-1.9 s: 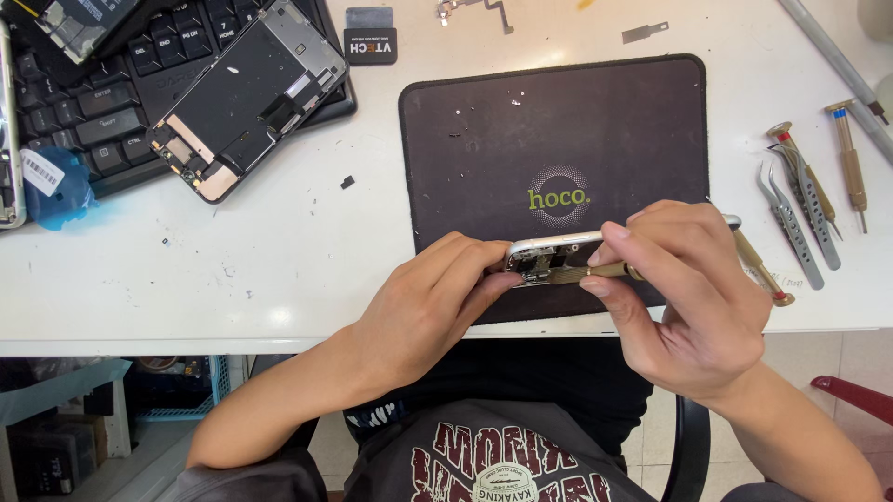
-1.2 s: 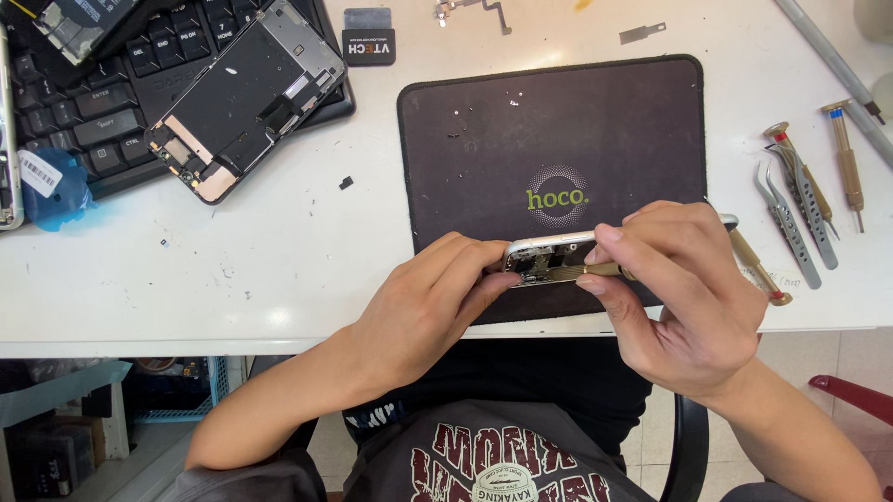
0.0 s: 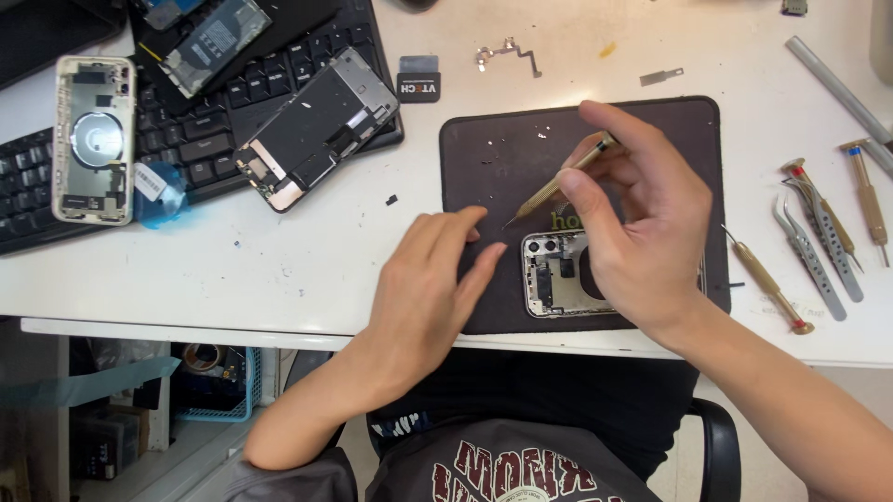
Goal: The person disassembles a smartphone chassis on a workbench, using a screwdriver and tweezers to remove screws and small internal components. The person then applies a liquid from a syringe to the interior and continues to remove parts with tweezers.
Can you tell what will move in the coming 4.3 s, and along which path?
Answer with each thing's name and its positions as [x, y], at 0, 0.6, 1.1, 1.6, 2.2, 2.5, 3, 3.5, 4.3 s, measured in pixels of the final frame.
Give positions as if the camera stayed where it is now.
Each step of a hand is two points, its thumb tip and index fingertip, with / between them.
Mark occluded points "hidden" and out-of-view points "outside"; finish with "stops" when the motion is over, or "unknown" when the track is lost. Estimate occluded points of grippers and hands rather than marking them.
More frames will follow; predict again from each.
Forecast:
silver phone chassis with round cutout: [586, 273] [586, 273] [618, 272] stops
brass screwdriver with black band: [561, 179] [549, 169] [714, 202] [645, 292] [721, 231] [700, 219] [699, 218] [709, 229] [708, 236]
left hand: [493, 252]/[477, 210] [513, 268]/[492, 215] [541, 333]/[535, 229] [546, 329]/[588, 237] [524, 338]/[531, 372] [500, 363]/[501, 404] [555, 382]/[563, 399] [526, 310]/[518, 351] [559, 329]/[581, 238]
right hand: [568, 177]/[590, 117] [550, 168]/[567, 108] [720, 188]/[758, 131] [652, 285]/[677, 230] [735, 222]/[744, 169] [715, 204]/[727, 150] [717, 203]/[729, 150] [728, 213]/[744, 151] [725, 217]/[747, 156]

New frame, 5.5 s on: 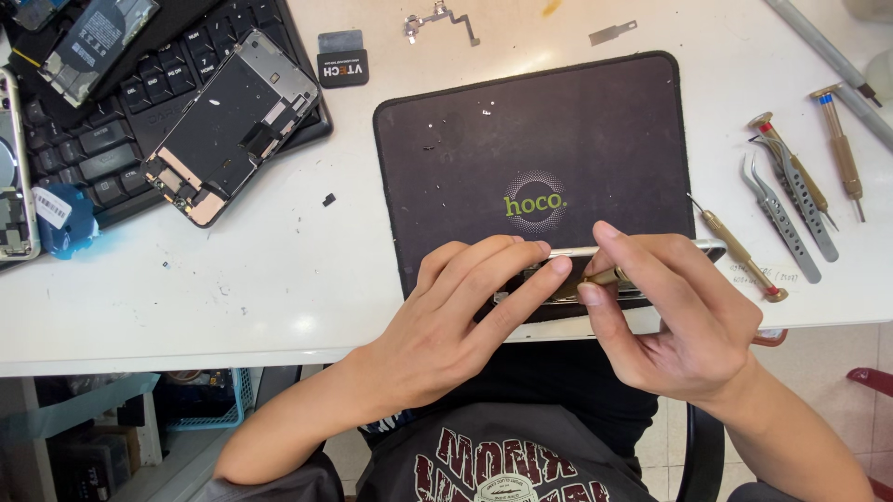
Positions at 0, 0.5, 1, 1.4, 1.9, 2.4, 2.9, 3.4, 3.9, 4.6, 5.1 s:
silver phone chassis with round cutout: [593, 273] [582, 274] [586, 288] [592, 288] [589, 291] [583, 282] [586, 280] [580, 268] [585, 260] [592, 256] [592, 259]
brass screwdriver with black band: [593, 279] [596, 275] [576, 268] [560, 261] [558, 268] [557, 263] [559, 263] [591, 274] [610, 260] [664, 233] [666, 243]
left hand: [513, 320]/[557, 258] [506, 317]/[552, 257] [505, 308]/[542, 254] [499, 307]/[535, 255] [508, 304]/[528, 251] [513, 307]/[523, 256] [514, 309]/[525, 252] [516, 315]/[523, 233] [540, 326]/[530, 284] [457, 234]/[440, 205] [526, 333]/[530, 219]
right hand: [591, 274]/[605, 224] [590, 270]/[603, 214] [545, 268]/[541, 207] [551, 266]/[547, 215] [540, 282]/[544, 214] [567, 282]/[543, 208] [564, 277]/[541, 196] [593, 273]/[620, 209] [610, 259]/[654, 195] [671, 219]/[730, 170] [683, 233]/[720, 172]

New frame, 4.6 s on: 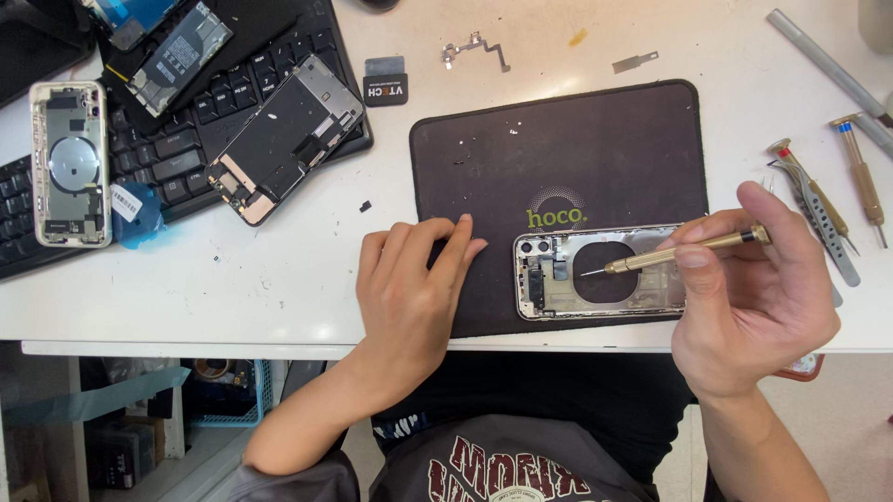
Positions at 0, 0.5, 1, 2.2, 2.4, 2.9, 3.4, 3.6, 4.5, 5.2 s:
silver phone chassis with round cutout: [608, 272] [609, 275] [603, 280] [602, 285] [596, 288] [604, 289] [610, 289] [610, 289] [610, 285] [601, 277]
brass screwdriver with black band: [678, 252] [680, 262] [624, 271] [620, 266] [606, 262] [602, 265] [600, 264] [601, 266] [603, 264] [647, 268]
left hand: [481, 246]/[467, 218] [542, 342]/[550, 233] [538, 324]/[567, 237] [535, 322]/[568, 251] [531, 317]/[566, 252] [535, 319]/[561, 256] [536, 324]/[563, 256] [538, 324]/[563, 256] [537, 325]/[562, 254] [541, 331]/[556, 245]
right hand: [684, 240]/[741, 196] [696, 253]/[732, 197] [618, 259]/[639, 200] [597, 273]/[621, 211] [580, 274]/[594, 208] [591, 271]/[587, 198] [588, 278]/[590, 205] [595, 282]/[594, 204] [594, 292]/[604, 206] [651, 253]/[684, 189]

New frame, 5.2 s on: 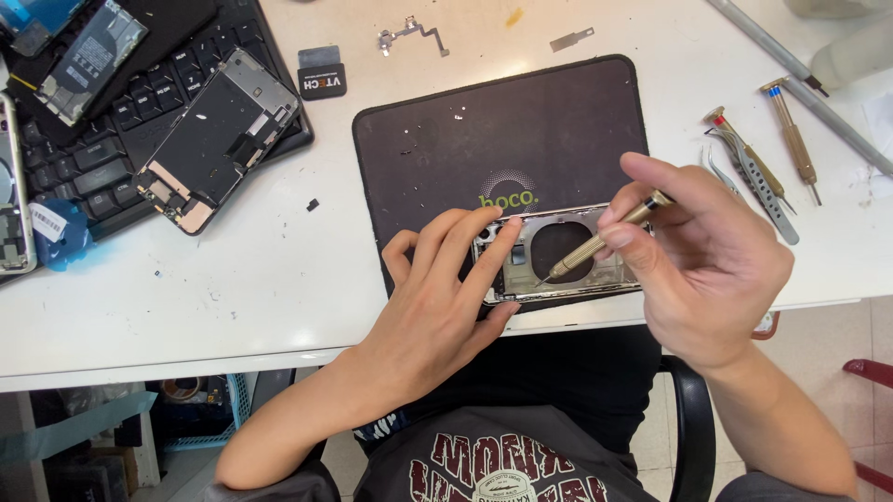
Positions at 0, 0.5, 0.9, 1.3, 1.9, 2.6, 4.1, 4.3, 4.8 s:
silver phone chassis with round cutout: [565, 254] [566, 244] [566, 244] [566, 244] [566, 244] [571, 243] [581, 265] stops
brass screwdriver with black band: [603, 240] [600, 239] [654, 228] [648, 235] [648, 238] [714, 232] [723, 204] stops
brass screwdriver with red cap: hidden hidden [670, 198] [670, 198] [670, 198] [670, 198] [709, 227] stops
left hand: [508, 313]/[514, 225] [467, 273]/[451, 264] [408, 222]/[392, 226] [418, 217]/[412, 201] [412, 227]/[414, 194] [518, 312]/[504, 192] [523, 306]/[522, 241] stops
right hand: [606, 225]/[633, 157] [613, 230]/[653, 171] [663, 203]/[702, 163] [652, 212]/[690, 172] [653, 210]/[691, 172] [746, 213]/[761, 174] [688, 224]/[699, 190] [689, 222]/[702, 193] [699, 215]/[709, 198]

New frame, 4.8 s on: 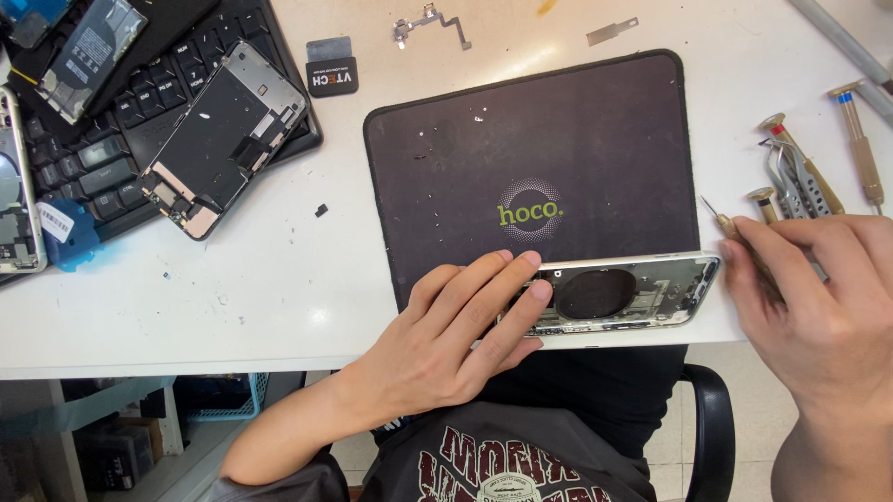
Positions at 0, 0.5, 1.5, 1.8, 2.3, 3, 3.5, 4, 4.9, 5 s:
silver phone chassis with round cutout: [603, 294] [596, 285] [606, 292] [624, 313] [614, 271] [615, 264] [593, 286] [592, 280] [561, 292] [560, 294]
curved metal tweezers: [791, 198] [791, 198] [791, 198] [791, 198] [791, 198] [791, 198] [791, 198] outside [771, 279] [721, 272]
brass screwdriver with red cap: [748, 255] [729, 239] stops
left hand: [535, 340]/[539, 279] [531, 334]/[536, 261] [548, 377]/[536, 261] [541, 359]/[546, 266] [530, 399]/[540, 363] [553, 368]/[557, 298] [589, 397]/[560, 271] [568, 377]/[554, 273] [522, 355]/[550, 258] [522, 357]/[550, 262]
right hand: [740, 243]/[753, 226] [816, 242]/[831, 221] [623, 351]/[636, 241] [621, 376]/[666, 262] [610, 333]/[666, 269] [582, 320]/[680, 250] [600, 396]/[655, 315] [837, 241]/[855, 215] [735, 288]/[719, 245] [698, 290]/[681, 244]

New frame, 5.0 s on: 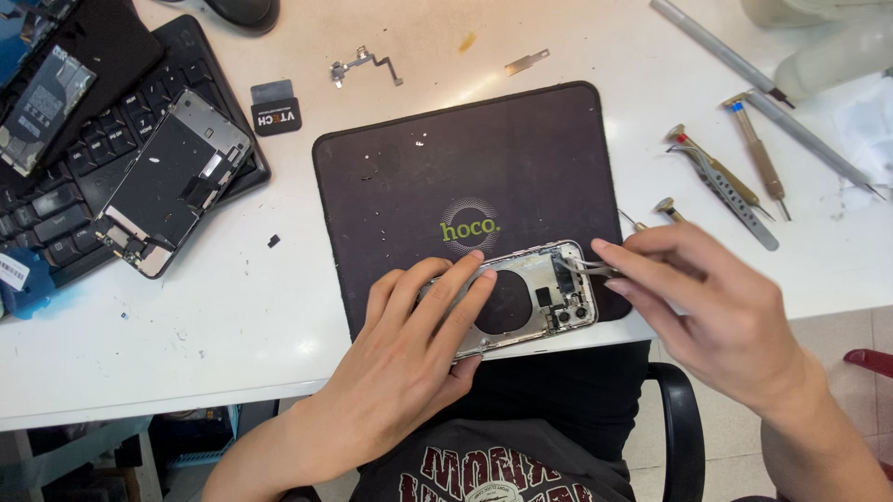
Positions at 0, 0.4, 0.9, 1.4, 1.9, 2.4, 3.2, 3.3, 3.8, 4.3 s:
curved metal tweezers: [621, 271] [592, 267] [589, 260] [617, 264] [619, 261] [617, 265] [619, 258] [619, 257] [615, 243] [663, 278]
left hand: [473, 365]/[487, 272] [471, 367]/[484, 278] [472, 366]/[482, 280] [472, 368]/[482, 278] [472, 371]/[482, 281] [473, 370]/[484, 280] [472, 368]/[482, 280] [471, 367]/[481, 280] [535, 359]/[521, 241] [537, 362]/[548, 252]
right hand: [623, 289]/[603, 248] [609, 284]/[569, 250] [618, 276]/[575, 247] [634, 269]/[591, 243] [635, 270]/[591, 243] [631, 269]/[592, 246] [634, 271]/[586, 237] [637, 272]/[589, 238] [613, 258]/[600, 221] [649, 288]/[644, 263]

